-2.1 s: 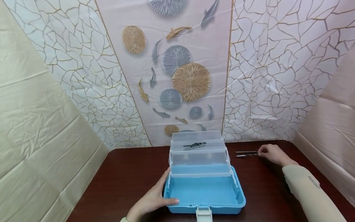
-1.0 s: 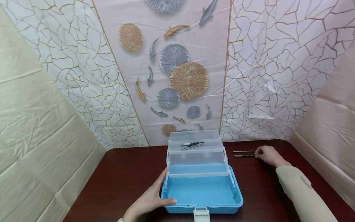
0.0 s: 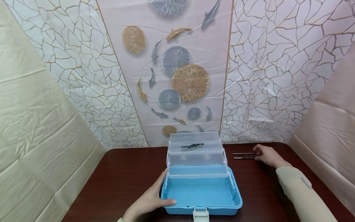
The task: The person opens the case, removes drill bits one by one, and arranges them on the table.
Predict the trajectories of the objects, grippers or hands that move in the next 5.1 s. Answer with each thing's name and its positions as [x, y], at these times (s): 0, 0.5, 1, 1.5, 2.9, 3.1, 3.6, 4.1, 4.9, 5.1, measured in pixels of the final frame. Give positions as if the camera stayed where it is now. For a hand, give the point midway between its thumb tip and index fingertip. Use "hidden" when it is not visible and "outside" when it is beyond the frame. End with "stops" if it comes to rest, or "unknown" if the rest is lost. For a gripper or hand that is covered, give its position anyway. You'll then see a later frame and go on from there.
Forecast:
thin silver drill bit: hidden hidden hidden hidden hidden hidden hidden [192, 150] [204, 140] [217, 137]
right hand: [258, 154] [252, 142] [235, 133] [217, 127] [199, 148] [201, 149] [203, 149] [203, 149] [215, 139] [224, 136]

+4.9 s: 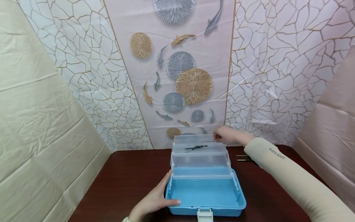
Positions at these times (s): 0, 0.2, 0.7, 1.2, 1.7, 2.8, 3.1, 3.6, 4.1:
thin silver drill bit: [207, 141] [220, 139] [235, 139] [242, 137] [247, 145] [252, 165] [251, 166] [249, 165] [248, 165]
right hand: [218, 140] [228, 138] [244, 139] [252, 138] [257, 144] [258, 164] [257, 165] [254, 165] [253, 164]

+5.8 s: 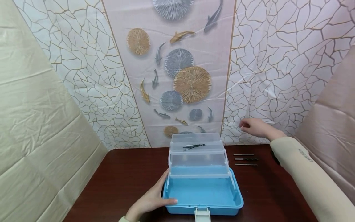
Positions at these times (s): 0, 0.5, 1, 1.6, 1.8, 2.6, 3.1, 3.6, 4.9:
right hand: [243, 128] [228, 121] [213, 122] [196, 137] [196, 142] [195, 146] [197, 145] [200, 145] [201, 146]

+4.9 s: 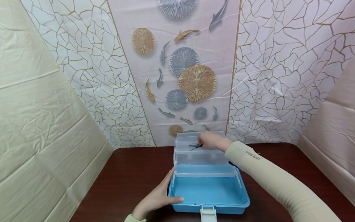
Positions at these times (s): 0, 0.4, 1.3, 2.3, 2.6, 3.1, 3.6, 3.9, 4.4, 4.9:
thin black drill bit: [196, 146] [197, 145] [215, 137] [240, 140] [244, 146] [250, 160] [251, 165] [251, 167] stops
right hand: [206, 145] [204, 143] [223, 135] [248, 139] [253, 145] [259, 156] [260, 163] [260, 165] [261, 168] [261, 168]

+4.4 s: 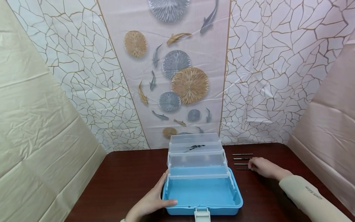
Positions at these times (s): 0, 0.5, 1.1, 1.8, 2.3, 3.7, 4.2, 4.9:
right hand: [253, 168] [253, 168] [253, 167] [249, 152] [235, 140] [201, 143] stops

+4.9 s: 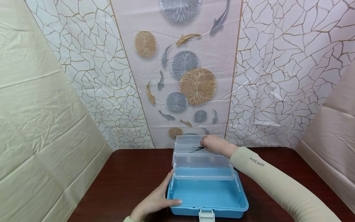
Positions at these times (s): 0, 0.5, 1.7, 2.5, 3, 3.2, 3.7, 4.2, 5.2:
short black drill bit with silver shank: [199, 147] [200, 147] [221, 132] [250, 141] [251, 160] [251, 167] [253, 175] stops
right hand: [206, 147] [207, 145] [226, 131] [255, 142] [259, 160] [259, 167] [261, 174] stops

